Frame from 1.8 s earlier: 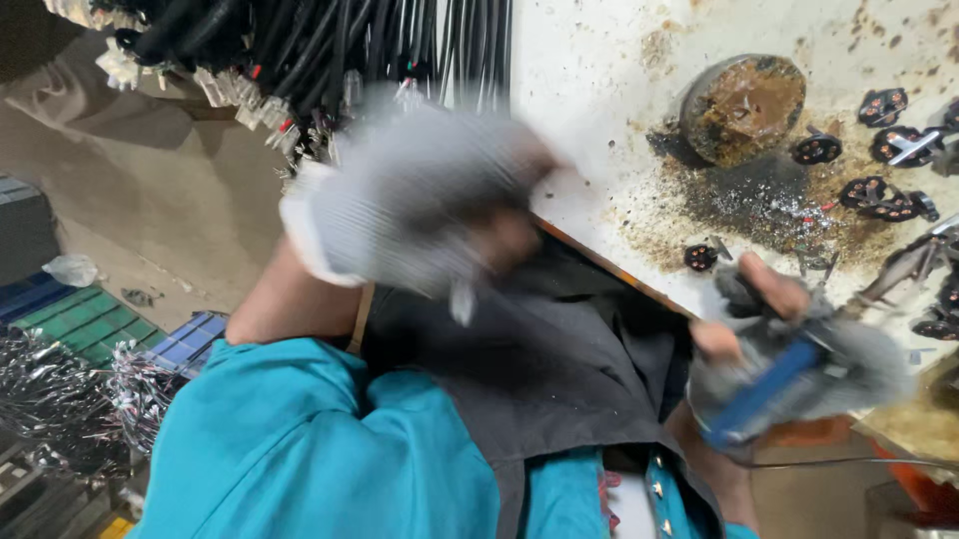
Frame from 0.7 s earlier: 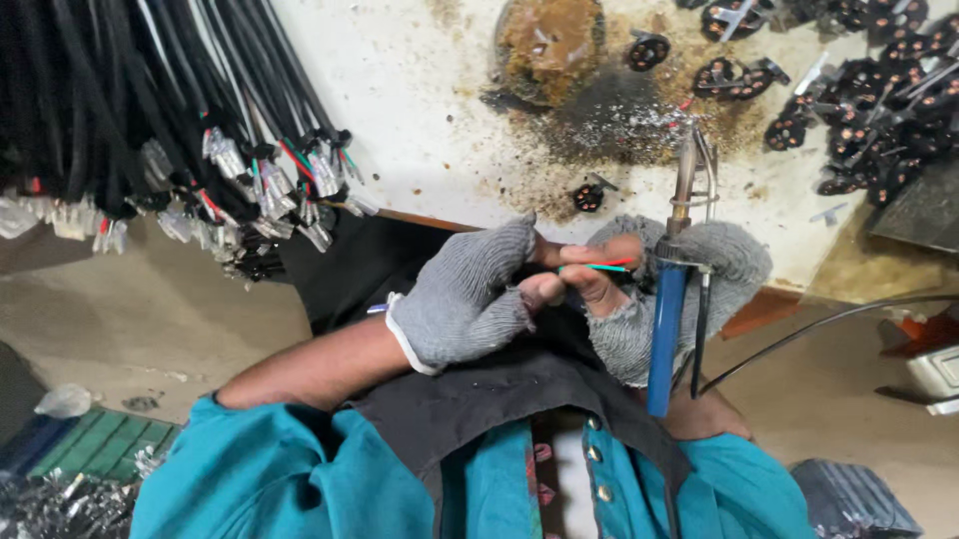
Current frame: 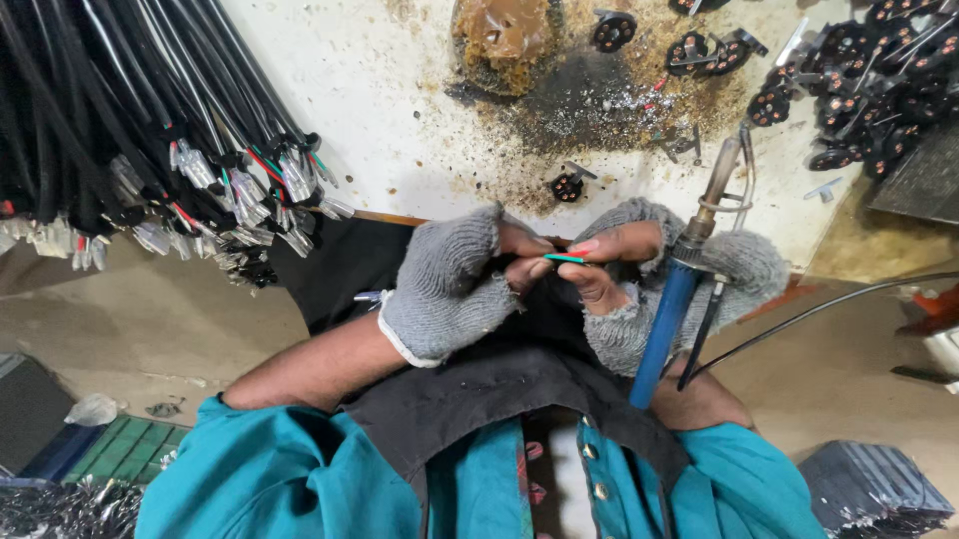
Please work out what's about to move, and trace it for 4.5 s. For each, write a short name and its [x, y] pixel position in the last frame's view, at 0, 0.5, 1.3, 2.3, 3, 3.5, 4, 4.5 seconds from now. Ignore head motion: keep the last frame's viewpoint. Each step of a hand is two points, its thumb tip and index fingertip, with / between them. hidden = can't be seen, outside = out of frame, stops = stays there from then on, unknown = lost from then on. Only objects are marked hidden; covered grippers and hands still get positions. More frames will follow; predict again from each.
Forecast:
blue-handled soldering iron: [686, 266] [655, 315] [706, 248] [673, 243] [651, 268] [663, 222] [636, 205] [625, 216]
black cable with red and green wires: [551, 256] [537, 218] [561, 242] [525, 264] [510, 264] [380, 118] [375, 44] [383, 62]
left hand: [530, 267]/[529, 261] [510, 269]/[518, 219] [522, 282]/[512, 245] [539, 284]/[540, 259] [496, 283]/[492, 231] [439, 117]/[409, 122] [446, 46]/[420, 43] [448, 57]/[418, 50]
right hand: [571, 264]/[572, 248] [575, 273]/[580, 253] [593, 251]/[575, 241] [577, 260]/[589, 248] [556, 272]/[565, 261] [572, 210]/[618, 207] [546, 195]/[591, 188] [546, 193]/[574, 173]

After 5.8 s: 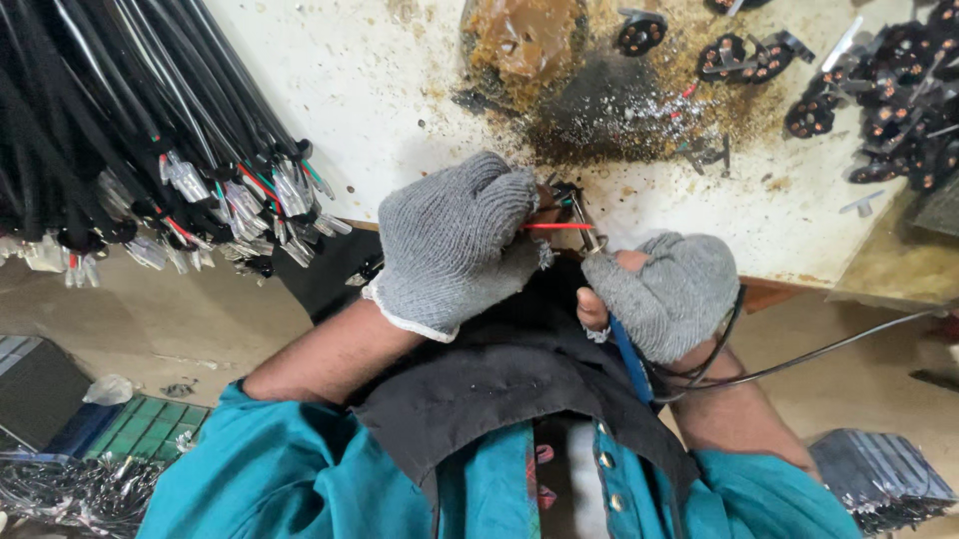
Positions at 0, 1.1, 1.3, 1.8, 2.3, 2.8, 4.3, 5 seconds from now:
blue-handled soldering iron: [611, 292] [619, 300] [615, 300] [609, 299] [612, 303] [680, 268] [671, 271] [682, 259]
black cable with red and green wires: [539, 225] [535, 225] [533, 226] [534, 228] [532, 228] [529, 230] [547, 248] [535, 264]
round black socket connector: [563, 195] [563, 195] [563, 195] [563, 195] [563, 195] [563, 195] [550, 199] [535, 180]
left hand: [535, 242]/[539, 203] [532, 241]/[533, 201] [528, 242]/[534, 200] [525, 242]/[531, 207] [523, 242]/[529, 206] [523, 241]/[523, 209] [533, 267]/[538, 239] [528, 290]/[525, 262]
right hand: [576, 298]/[594, 279] [583, 303]/[598, 275] [576, 306]/[593, 276] [578, 304]/[587, 283] [599, 279]/[611, 304] [614, 252]/[647, 242] [557, 270]/[572, 249] [577, 261]/[593, 252]

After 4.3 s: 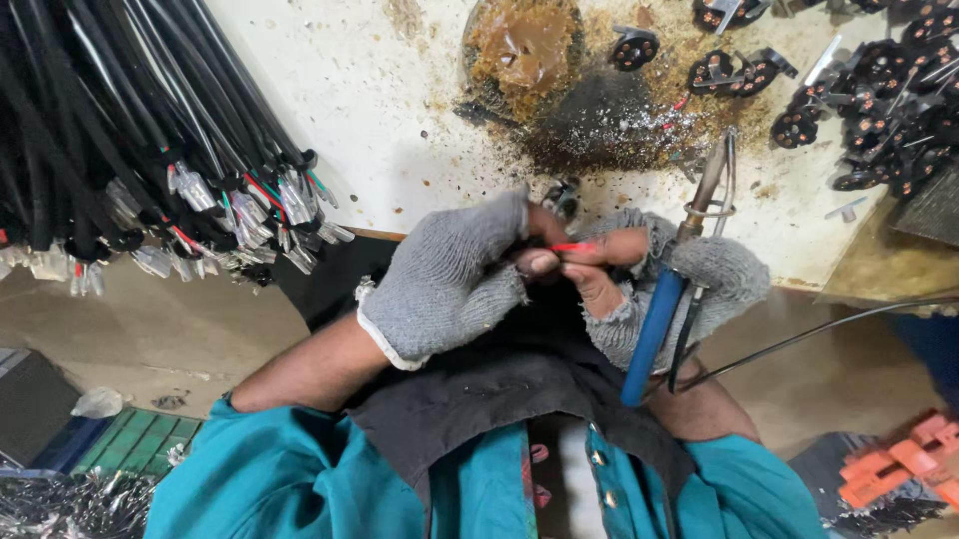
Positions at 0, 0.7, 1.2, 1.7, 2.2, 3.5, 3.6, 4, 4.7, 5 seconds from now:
blue-handled soldering iron: [676, 269] [687, 257] [678, 263] [729, 262] [718, 255] [610, 268] [618, 266] [618, 263] [603, 320] [593, 310]
black cable with red and green wires: [557, 247] [546, 264] [539, 269] [393, 130] [389, 88] [524, 245] [529, 235] [539, 229] stops
round black socket connector: [562, 199] [545, 182] [537, 179] [368, 11] outside [542, 234] [542, 229] [543, 224] stops
left hand: [548, 264]/[551, 238] [542, 287]/[539, 260] [529, 294]/[523, 270] [460, 126]/[428, 135] [452, 89]/[424, 88] [509, 280]/[501, 251] [505, 268]/[501, 238] [516, 263]/[519, 221] [527, 246]/[516, 240] [531, 236]/[521, 224]
right hand: [564, 269]/[579, 249] [585, 260]/[601, 251] [574, 266]/[589, 257] [613, 227]/[629, 233] [618, 217]/[634, 231] [559, 245]/[567, 235] [541, 240]/[568, 228] [560, 247]/[570, 228] [563, 317]/[586, 304] [576, 304]/[596, 325]

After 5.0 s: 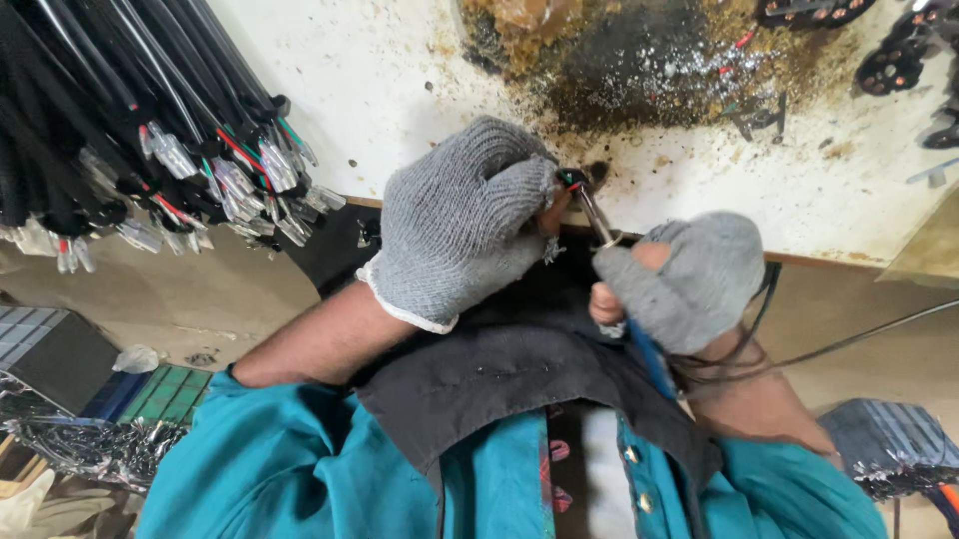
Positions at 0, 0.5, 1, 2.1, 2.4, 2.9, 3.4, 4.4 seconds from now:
blue-handled soldering iron: [623, 281] [618, 283] [640, 295] [629, 295] [747, 264] [690, 290] [775, 66] [736, 238]
round black socket connector: outside outside outside outside outside outside outside [649, 185]
left hand: [559, 200]/[547, 186] [551, 209]/[543, 189] [546, 220]/[543, 189] [545, 214]/[540, 196] [545, 216]/[546, 190] [542, 218]/[539, 195] [540, 227]/[536, 206] [535, 231]/[532, 204]
right hand: [605, 274]/[626, 298] [588, 274]/[612, 301] [606, 294]/[620, 274] [597, 287]/[618, 285] [687, 255]/[693, 223] [614, 306]/[638, 250] [694, 11]/outside [636, 189]/[667, 204]

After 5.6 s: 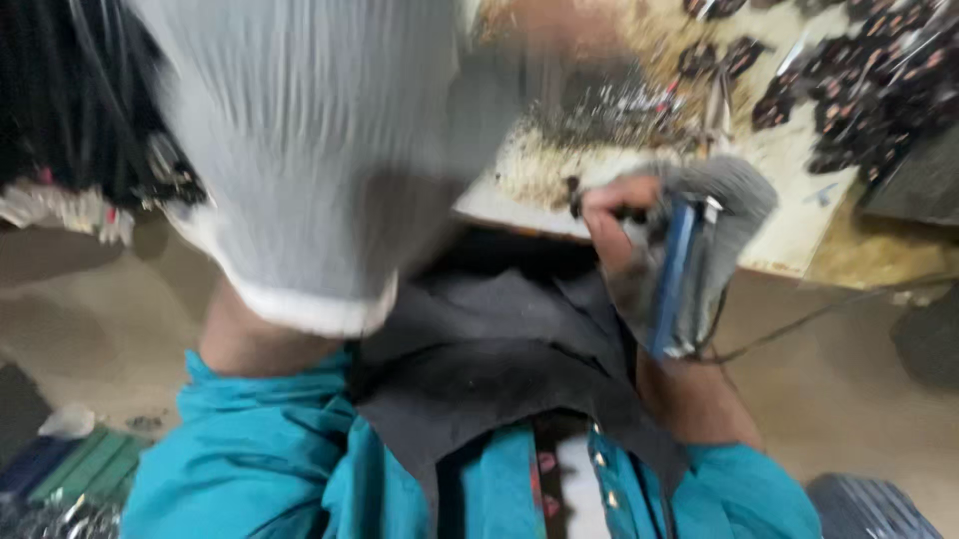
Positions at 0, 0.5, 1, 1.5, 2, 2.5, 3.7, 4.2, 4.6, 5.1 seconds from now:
blue-handled soldering iron: [685, 210] [660, 262] [666, 204] [634, 205] [641, 209] [616, 245] [643, 273] [662, 272] [674, 252] [649, 257]
round black socket connector: [580, 201] [574, 194] [568, 187] [562, 180] stops
black cable with red and green wires: hidden hidden hidden hidden hidden [406, 207] [540, 263] [516, 293] [518, 255] [512, 251]
right hand: [591, 211]/[604, 210] [575, 250]/[565, 224] [578, 184]/[608, 180] [549, 190]/[583, 182] [557, 187]/[590, 193] [551, 247]/[570, 236] [571, 264]/[557, 250] [560, 283]/[568, 277] [569, 273]/[581, 261] [559, 265]/[571, 256]

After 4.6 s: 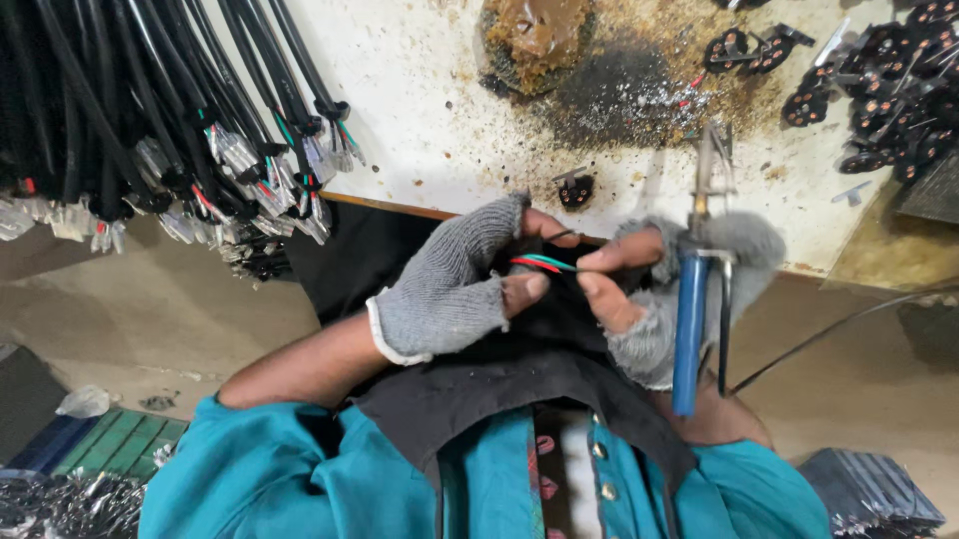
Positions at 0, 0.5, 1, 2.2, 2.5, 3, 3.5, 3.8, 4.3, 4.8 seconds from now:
blue-handled soldering iron: [695, 259] [669, 262] [653, 266] [649, 227] [647, 225] [634, 274] [614, 294] [607, 291] [602, 290] [616, 293]
black cable with red and green wires: [532, 262] [525, 257] [510, 276] [416, 52] [407, 45] [523, 226] [533, 221] stops
left hand: [547, 279]/[568, 243] [537, 272]/[530, 247] [531, 276]/[519, 258] [458, 73]/[437, 56] [466, 62]/[444, 49] [527, 235]/[525, 217] [536, 236]/[535, 200] stops
right hand: [584, 278]/[597, 266] [574, 269]/[586, 259] [560, 260]/[580, 250] [568, 198]/[593, 191] [567, 202]/[592, 190] [604, 269]/[632, 255] [585, 292]/[607, 287] [585, 283]/[600, 285] [581, 291]/[585, 289] [586, 288]/[597, 268]

